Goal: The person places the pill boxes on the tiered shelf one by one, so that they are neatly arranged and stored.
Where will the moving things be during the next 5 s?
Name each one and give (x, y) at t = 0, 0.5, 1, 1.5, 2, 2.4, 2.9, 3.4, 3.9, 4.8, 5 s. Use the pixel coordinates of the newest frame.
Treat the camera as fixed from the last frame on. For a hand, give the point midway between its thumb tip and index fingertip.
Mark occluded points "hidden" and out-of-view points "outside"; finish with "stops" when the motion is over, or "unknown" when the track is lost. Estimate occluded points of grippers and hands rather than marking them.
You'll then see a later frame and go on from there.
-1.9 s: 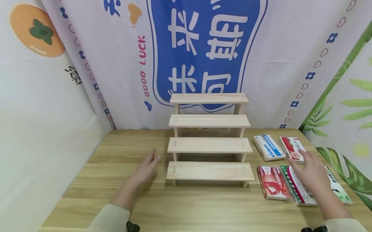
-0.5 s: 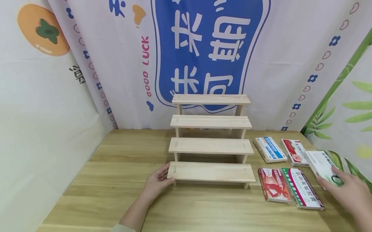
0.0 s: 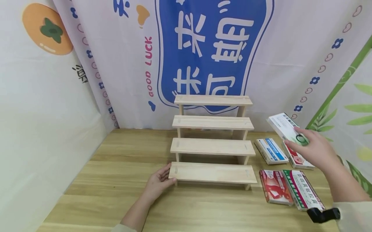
white pill box with green logo: (288, 130) (251, 104) (220, 97) (206, 98) (204, 97) (201, 97) stops
right hand: (285, 133) (247, 108) (219, 100) (207, 100) (211, 99) (207, 97) (226, 103) (267, 130) (294, 166) (305, 194) (312, 196)

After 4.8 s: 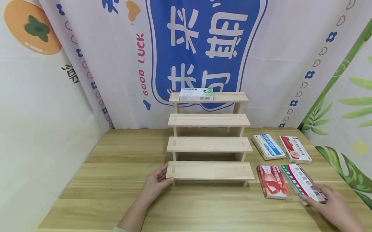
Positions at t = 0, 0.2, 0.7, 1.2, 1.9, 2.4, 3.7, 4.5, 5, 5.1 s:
white pill box with magenta and green stripes: (303, 183) (305, 181) (306, 182) (305, 172) (290, 126) (262, 104) (233, 95) (229, 95) stops
right hand: (302, 189) (309, 191) (309, 192) (311, 180) (295, 136) (266, 111) (241, 97) (243, 98) (262, 127) (267, 134)

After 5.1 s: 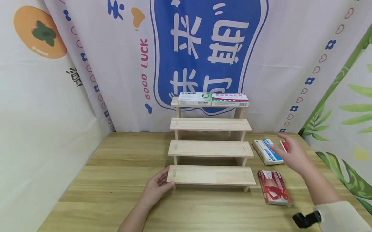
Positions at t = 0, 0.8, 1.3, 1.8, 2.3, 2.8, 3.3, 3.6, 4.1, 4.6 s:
red pill box with figure picture: (274, 188) (272, 186) (274, 185) (278, 183) (281, 171) (271, 134) (230, 125) (209, 123) (197, 123) (194, 122)
right hand: (268, 138) (266, 183) (270, 187) (278, 188) (283, 175) (273, 141) (233, 129) (212, 126) (200, 125) (199, 123)

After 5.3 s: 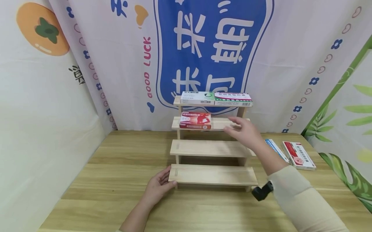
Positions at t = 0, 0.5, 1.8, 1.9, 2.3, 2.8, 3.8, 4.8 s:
white pill box with red band: (299, 155) (299, 155) (299, 155) (299, 155) (300, 156) (301, 144) (260, 130) (235, 123)
right hand: (221, 123) (266, 135) (299, 164) (299, 164) (300, 165) (305, 154) (270, 138) (246, 127)

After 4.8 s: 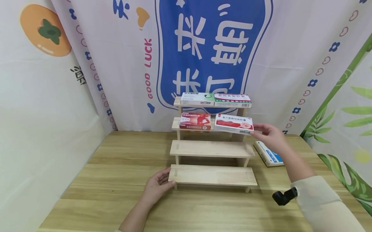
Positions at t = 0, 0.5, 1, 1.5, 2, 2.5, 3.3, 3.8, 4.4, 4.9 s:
blue and white pill box: (270, 154) (270, 154) (270, 154) (270, 152) (270, 152) (270, 152) (280, 131) (264, 120) (217, 132) (199, 149)
right hand: (245, 128) (241, 125) (259, 130) (268, 149) (268, 158) (269, 157) (284, 139) (270, 127) (225, 139) (206, 153)

